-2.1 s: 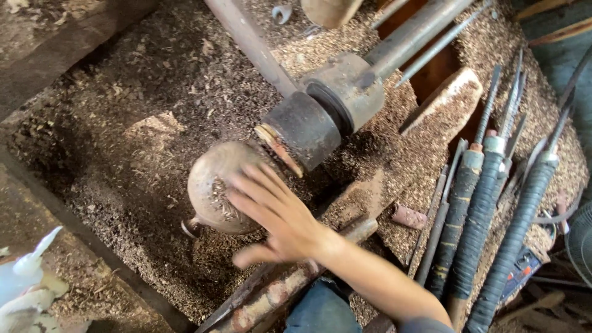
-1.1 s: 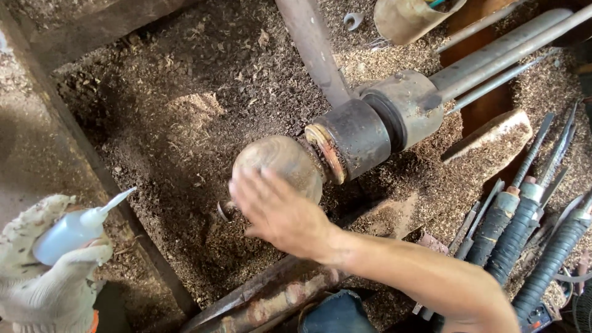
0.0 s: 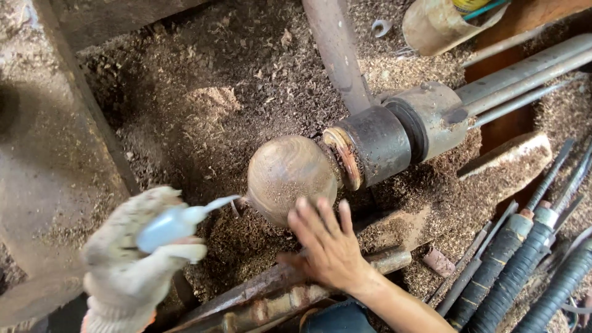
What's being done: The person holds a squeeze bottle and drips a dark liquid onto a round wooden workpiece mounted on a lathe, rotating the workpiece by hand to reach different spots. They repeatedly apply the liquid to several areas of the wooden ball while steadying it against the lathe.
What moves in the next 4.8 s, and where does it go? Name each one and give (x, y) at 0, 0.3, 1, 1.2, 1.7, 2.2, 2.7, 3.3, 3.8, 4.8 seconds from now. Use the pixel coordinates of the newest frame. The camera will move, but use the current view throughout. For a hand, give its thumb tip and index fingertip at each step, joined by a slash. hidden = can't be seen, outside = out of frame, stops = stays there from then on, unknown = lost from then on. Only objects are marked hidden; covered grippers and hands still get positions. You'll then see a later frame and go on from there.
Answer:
small plastic squeeze bottle: (169, 228) (217, 226) (253, 229) (259, 227) (258, 226) (289, 216) (299, 210) (311, 197) (319, 192) (117, 245)
left hand: (195, 238)/(172, 200) (249, 244)/(221, 193) (280, 235)/(255, 196) (282, 235)/(260, 196) (290, 235)/(265, 196) (307, 216)/(292, 186) (314, 214)/(300, 182) (323, 206)/(313, 171) (333, 201)/(321, 165) (61, 211)/(76, 205)
right hand: (278, 258)/(294, 211) (269, 292)/(266, 255) (340, 259)/(344, 248) (339, 257)/(344, 247) (339, 258)/(343, 246) (340, 259)/(344, 245) (343, 258)/(345, 244) (345, 257)/(347, 244) (348, 259)/(350, 247) (346, 276)/(341, 265)

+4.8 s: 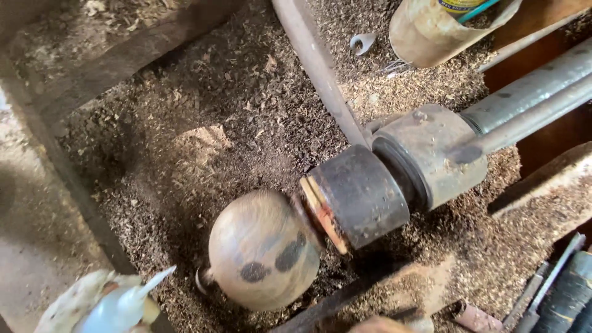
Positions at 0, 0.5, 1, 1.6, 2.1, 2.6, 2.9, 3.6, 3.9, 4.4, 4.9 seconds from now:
small plastic squeeze bottle: (115, 311) (121, 295) (42, 309) (37, 310) (11, 326) (42, 313) (53, 313) (54, 308) (56, 317) (60, 314) (127, 323)
round wooden workpiece: (265, 250) (265, 250) (265, 250) (265, 250) (266, 241) (269, 255) (269, 252) (280, 230) (277, 227) (282, 231) (280, 222)
left hand: (57, 285)/(74, 274) (159, 306)/(120, 268) (99, 318)/(29, 277) (58, 307)/(30, 274) (25, 324)/(7, 283) (53, 313)/(36, 272) (73, 312)/(49, 270) (80, 316)/(52, 273) outside/(57, 266) (82, 330)/(62, 267) (158, 330)/(129, 289)
right hand: outside/(350, 327) (299, 276)/(289, 266) (271, 199)/(248, 202) (242, 316)/(222, 284) (249, 253)/(262, 208) (257, 284)/(279, 252) (247, 289)/(269, 259) (223, 285)/(224, 250) (242, 290)/(280, 211) (248, 315)/(284, 290) outside

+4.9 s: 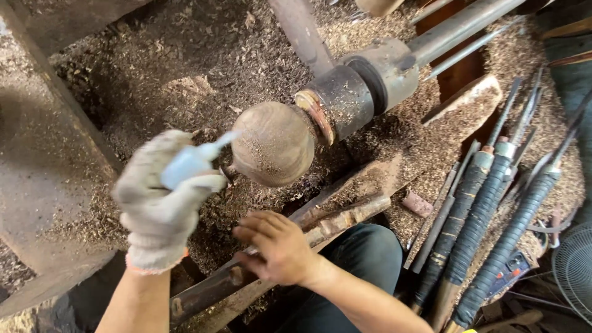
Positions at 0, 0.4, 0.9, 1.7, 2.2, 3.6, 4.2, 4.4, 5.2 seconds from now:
small plastic squeeze bottle: (188, 166) (237, 175) (240, 171) (271, 168) (290, 158) (286, 151) (127, 155) (109, 162) (82, 173)
left hand: (212, 169)/(185, 143) (266, 182)/(234, 145) (263, 176)/(236, 145) (295, 172)/(267, 143) (310, 163)/(287, 134) (301, 152)/(284, 128) (151, 158)/(122, 125) (125, 165)/(93, 135) (104, 172)/(72, 146)
right hand: (234, 259)/(237, 226) (248, 255)/(239, 247) (250, 251)/(237, 238) (254, 251)/(242, 239) (259, 249)/(244, 236) (261, 250)/(245, 237) (269, 205)/(264, 192) (226, 197)/(222, 181) (209, 206)/(197, 191)

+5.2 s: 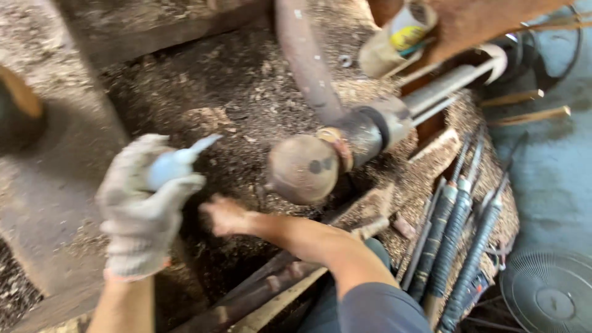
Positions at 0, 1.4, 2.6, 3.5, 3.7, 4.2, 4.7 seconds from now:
small plastic squeeze bottle: (171, 168) hidden hidden (192, 178) (265, 172) (323, 180) (339, 173)
round wooden workpiece: (302, 169) (291, 157) (289, 158) (303, 161) (301, 160) (292, 166) (292, 166)
right hand: (217, 226)/(204, 210) (300, 145)/(301, 131) (282, 167)/(287, 137) (357, 178)/(356, 142) (357, 170)/(358, 151) (403, 158)/(407, 146) (399, 160)/(401, 146)

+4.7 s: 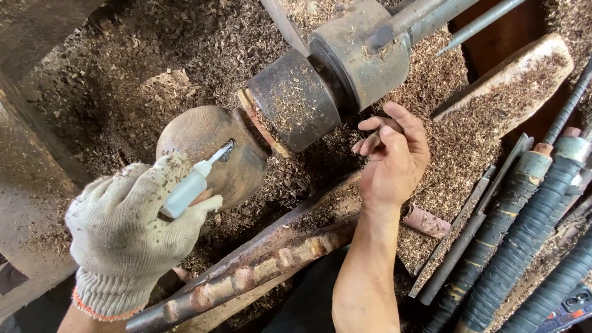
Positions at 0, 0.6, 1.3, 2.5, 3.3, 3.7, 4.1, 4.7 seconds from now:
small plastic squeeze bottle: (186, 191) (197, 183) (200, 179) (174, 190) (146, 218) (117, 222) (98, 216) (67, 233)
left hand: (213, 195)/(179, 164) (225, 189)/(187, 158) (232, 188)/(193, 152) (206, 193)/(168, 160) (173, 219)/(137, 185) (150, 219)/(102, 186) (121, 220)/(90, 185) (90, 241)/(59, 202)
right hand: (388, 130)/(390, 106) (388, 131)/(389, 108) (384, 131)/(384, 105) (380, 132)/(380, 106) (376, 134)/(375, 109) (338, 162)/(324, 165) (221, 226)/(227, 215) (233, 214)/(233, 195)

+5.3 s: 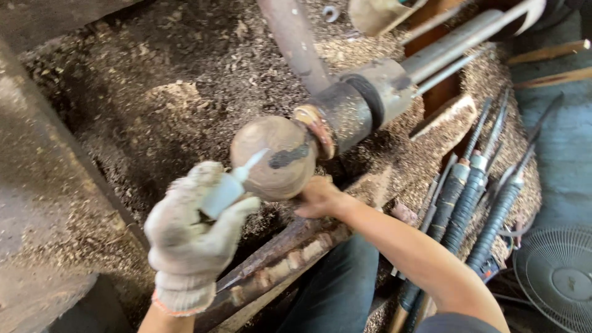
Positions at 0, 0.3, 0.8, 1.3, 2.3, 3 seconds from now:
small plastic squeeze bottle: (222, 195) (212, 194) (209, 204) (187, 206) (176, 214) (227, 211)
left hand: (255, 197)/(221, 170) (240, 189)/(204, 165) (236, 189)/(200, 165) (213, 190)/(185, 179) (204, 201)/(170, 186) (251, 196)/(216, 178)
right hand: (290, 216)/(280, 182) (349, 175)/(365, 151) (269, 154)/(281, 122) (225, 170)/(229, 129) (256, 260)/(268, 205) (282, 227)/(294, 187)

